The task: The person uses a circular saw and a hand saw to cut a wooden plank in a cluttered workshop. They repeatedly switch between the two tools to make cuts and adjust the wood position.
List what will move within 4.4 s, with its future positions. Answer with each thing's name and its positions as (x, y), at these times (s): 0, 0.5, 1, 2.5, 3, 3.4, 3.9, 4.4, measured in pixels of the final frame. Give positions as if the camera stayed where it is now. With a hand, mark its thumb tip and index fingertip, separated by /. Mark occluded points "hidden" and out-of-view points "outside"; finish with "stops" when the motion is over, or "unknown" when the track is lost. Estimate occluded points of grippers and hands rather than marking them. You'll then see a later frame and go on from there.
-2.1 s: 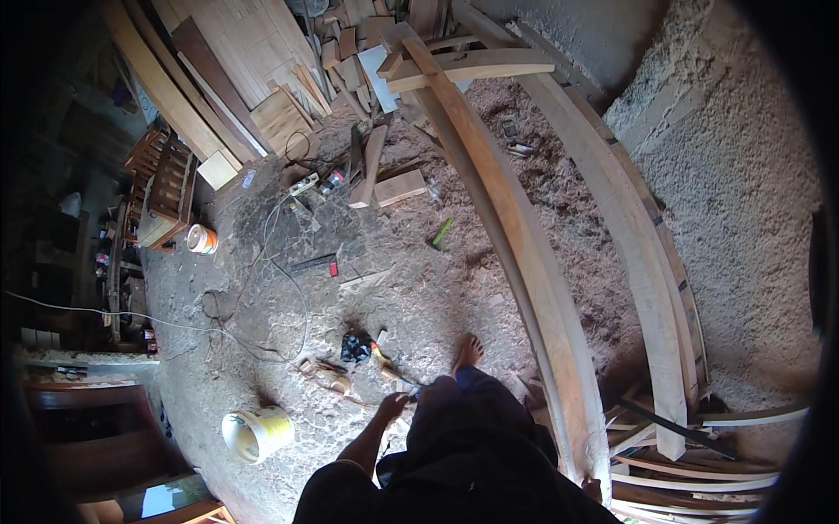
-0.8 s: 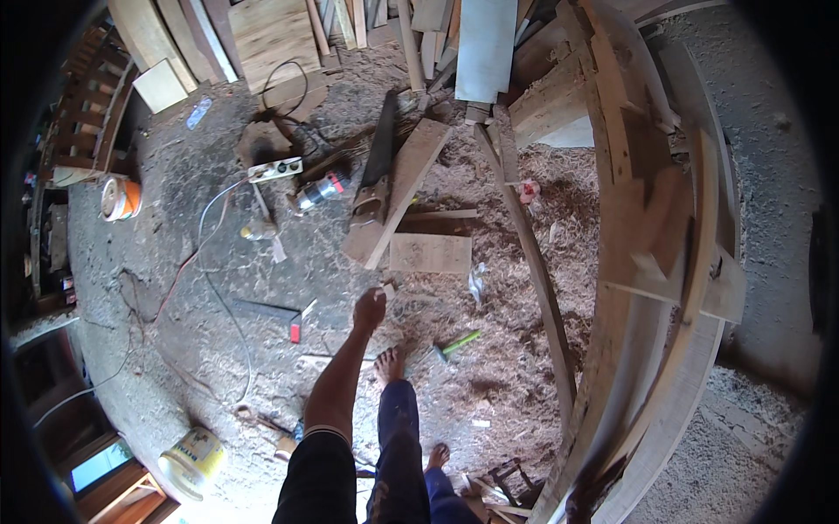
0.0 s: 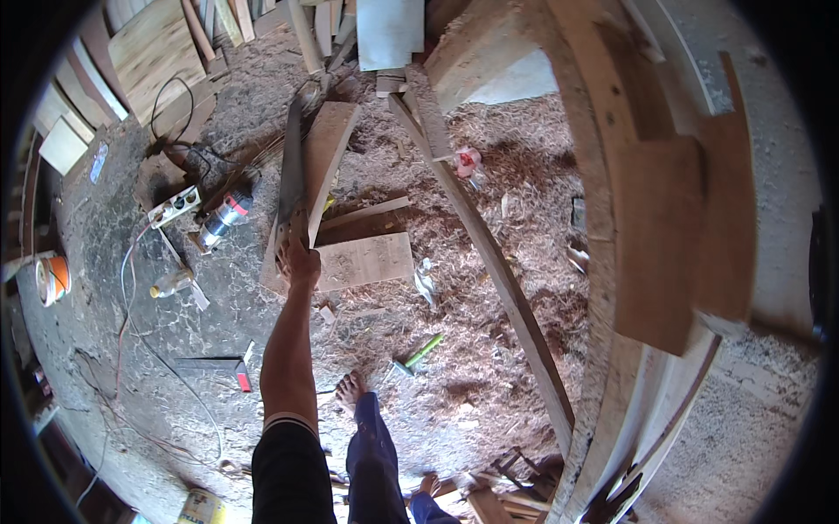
hand saw with wooden handle: (292, 177) (261, 408) outside outside outside outside outside outside
long orange-brown wooden plank: (725, 269) (725, 269) (725, 269) (725, 269) (725, 269) (725, 269) outside outside
left hand: (310, 250)/(296, 237) (299, 465)/(288, 450) outside outside outside outside stops
right hand: (600, 475)/(635, 459) (574, 479)/(609, 452) outside outside outside outside outside outside

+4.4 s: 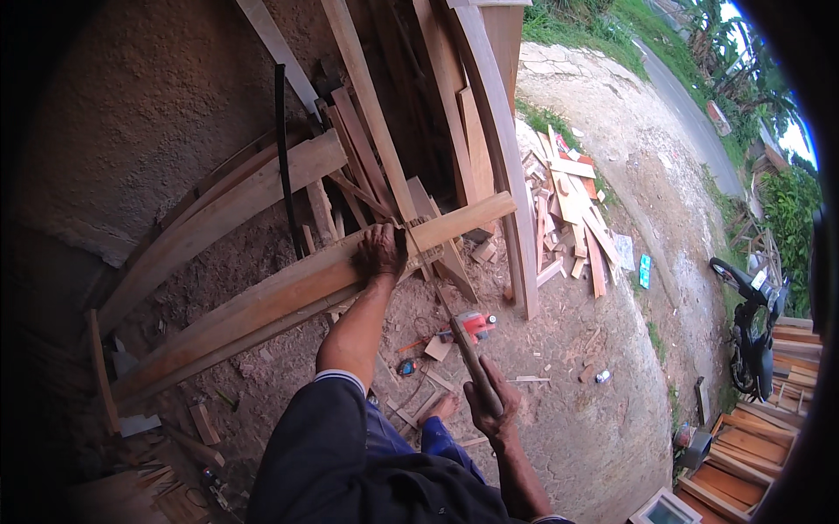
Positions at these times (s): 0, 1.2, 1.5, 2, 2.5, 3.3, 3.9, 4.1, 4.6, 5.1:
hand saw with wooden handle: (452, 318) (453, 296) (452, 290) (449, 284) (447, 283) (450, 295) (472, 331) (408, 223) (423, 243) (435, 261)
left hand: (404, 231)/(391, 228) (401, 235)/(392, 232) (404, 236)/(393, 232) (405, 238)/(395, 233) (410, 240)/(397, 233) (410, 238)/(400, 235) (409, 235)/(398, 236) (410, 243)/(399, 233) stops
right hand: (465, 386)/(483, 357) (462, 352)/(475, 321) (461, 339)/(476, 306) (460, 331)/(473, 299) (458, 329)/(472, 294) (474, 365)/(487, 328) (486, 402)/(502, 364) (435, 286)/(442, 256) (438, 301)/(450, 269) (443, 320)/(452, 289)

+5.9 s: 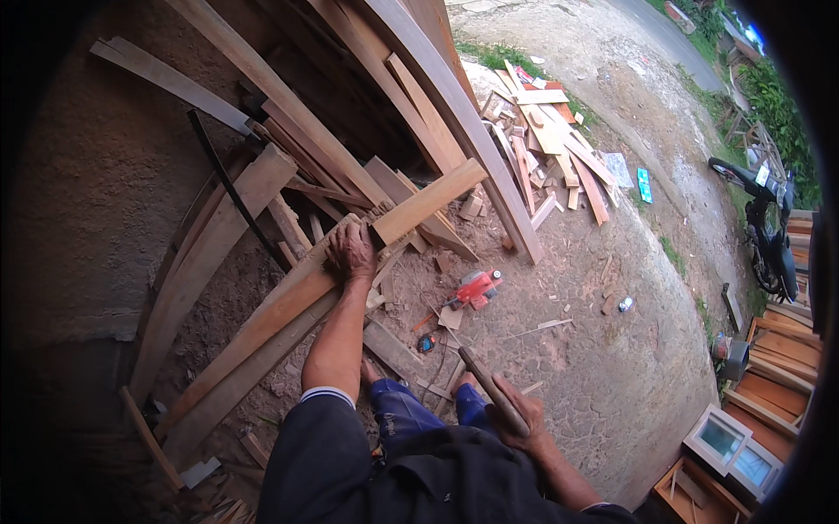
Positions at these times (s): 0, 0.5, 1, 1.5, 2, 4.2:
hand saw with wooden handle: (459, 347) (451, 334) (458, 333) (535, 340) (517, 357) (555, 352)
long orange-brown wooden plank: (278, 314) (271, 313) (269, 313) (284, 306) (319, 305) (287, 138)
left hand: (365, 223)/(356, 229) (364, 225)/(354, 230) (356, 221)/(348, 225) (246, 341)/(233, 350) (205, 375)/(211, 377) (299, 73)/(273, 76)
right hand: (480, 404)/(487, 367) (479, 395)/(483, 362) (477, 394)/(490, 365) (533, 397)/(553, 377) (514, 398)/(532, 383) (562, 375)/(573, 368)

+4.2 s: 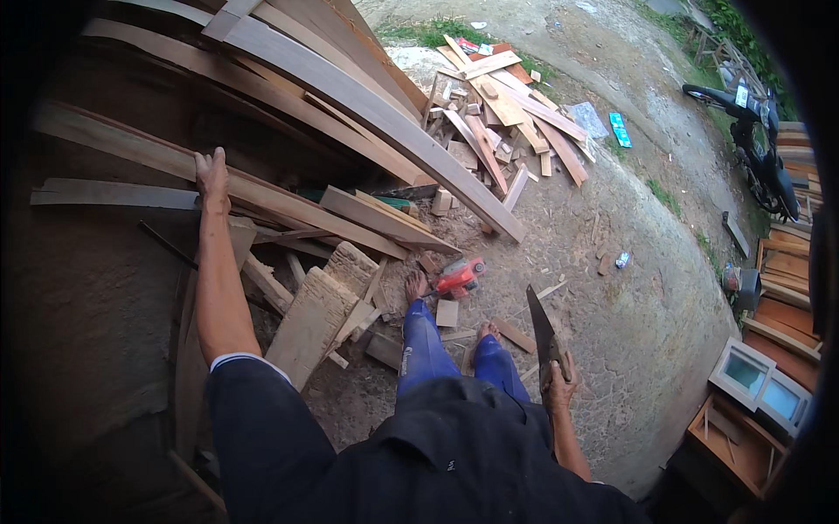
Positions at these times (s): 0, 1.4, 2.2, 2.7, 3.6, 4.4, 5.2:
hand saw with wooden handle: (544, 341) (401, 312) stops
long orange-brown wooden plank: (243, 187) (228, 207) stops
short wooden offcut: (514, 335) (513, 333) (429, 341) (399, 372) (313, 340) (322, 318) (327, 322)
red electric planer: (459, 276) (459, 276) (459, 276) (459, 276) (469, 331) (393, 314) (368, 294)
left hand: (218, 147)/(198, 153) (292, 364)/(256, 338) (400, 356)/(393, 348) (375, 393)/(381, 385) (282, 380)/(281, 370) (318, 301)/(295, 290) (313, 307)/(297, 296)
right hand: (554, 363)/(566, 351) (506, 329)/(505, 324) (424, 363)/(415, 351) (457, 288)/(464, 286) (472, 323)/(473, 318) (404, 321)/(408, 320) (381, 307)/(392, 308)

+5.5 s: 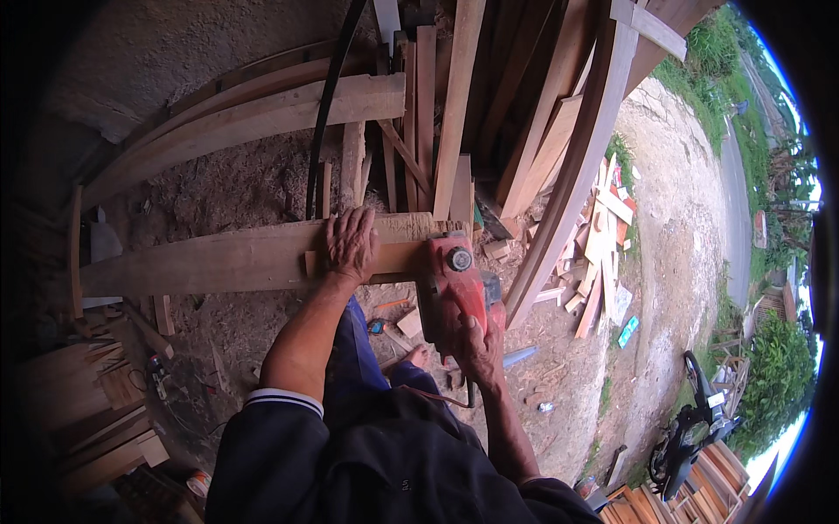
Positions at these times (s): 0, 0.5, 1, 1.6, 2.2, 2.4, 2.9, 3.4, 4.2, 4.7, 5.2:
red electric planer: (458, 291) (457, 264) (459, 263) (459, 283) (494, 310) (473, 296) (455, 273) (456, 287) (487, 345) (474, 341) (454, 301)
right hand: (469, 318)/(460, 316) (475, 278)/(464, 283) (475, 274)/(461, 282) (481, 295)/(467, 299) (513, 320)/(492, 334) (493, 316)/(477, 329) (477, 284)/(460, 291) (478, 300)/(464, 304) (506, 345)/(485, 356) (490, 360)/(474, 357) (471, 316)/(458, 319)

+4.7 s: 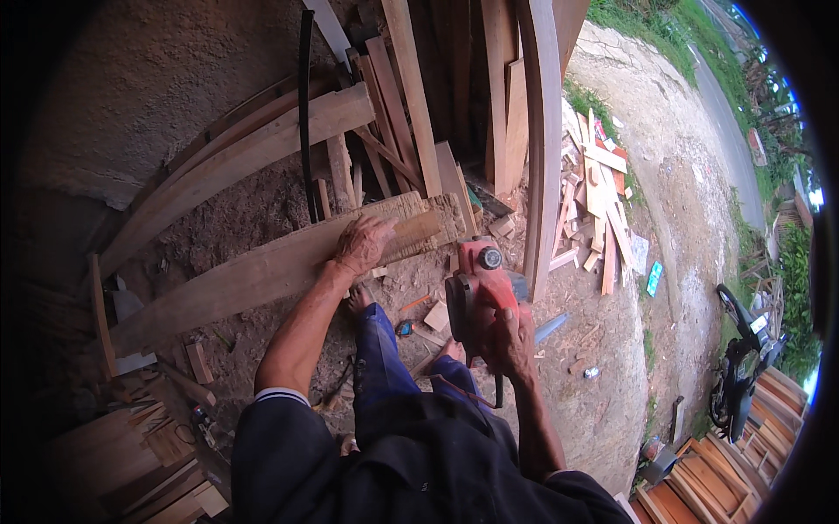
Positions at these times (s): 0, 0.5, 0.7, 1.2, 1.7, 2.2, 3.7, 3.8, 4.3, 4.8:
red electric planer: (485, 296) (456, 262) (454, 260) (451, 242) (451, 236) (451, 233) (448, 231) (447, 220) (448, 227) (501, 275)
left hand: (390, 240)/(395, 225) (395, 225)/(387, 223) (396, 226)/(388, 224) (395, 226)/(388, 225) (395, 225)/(388, 225) (395, 225)/(387, 225) (393, 225)/(385, 225) (392, 224)/(385, 225) (393, 223)/(385, 224) (403, 248)/(389, 214)
right hand: (504, 309)/(491, 315) (474, 270)/(465, 280) (468, 270)/(461, 282) (468, 241)/(458, 255) (465, 235)/(457, 249) (466, 230)/(458, 243) (460, 226)/(450, 236) (459, 207)/(446, 221) (465, 223)/(455, 236) (516, 274)/(503, 277)

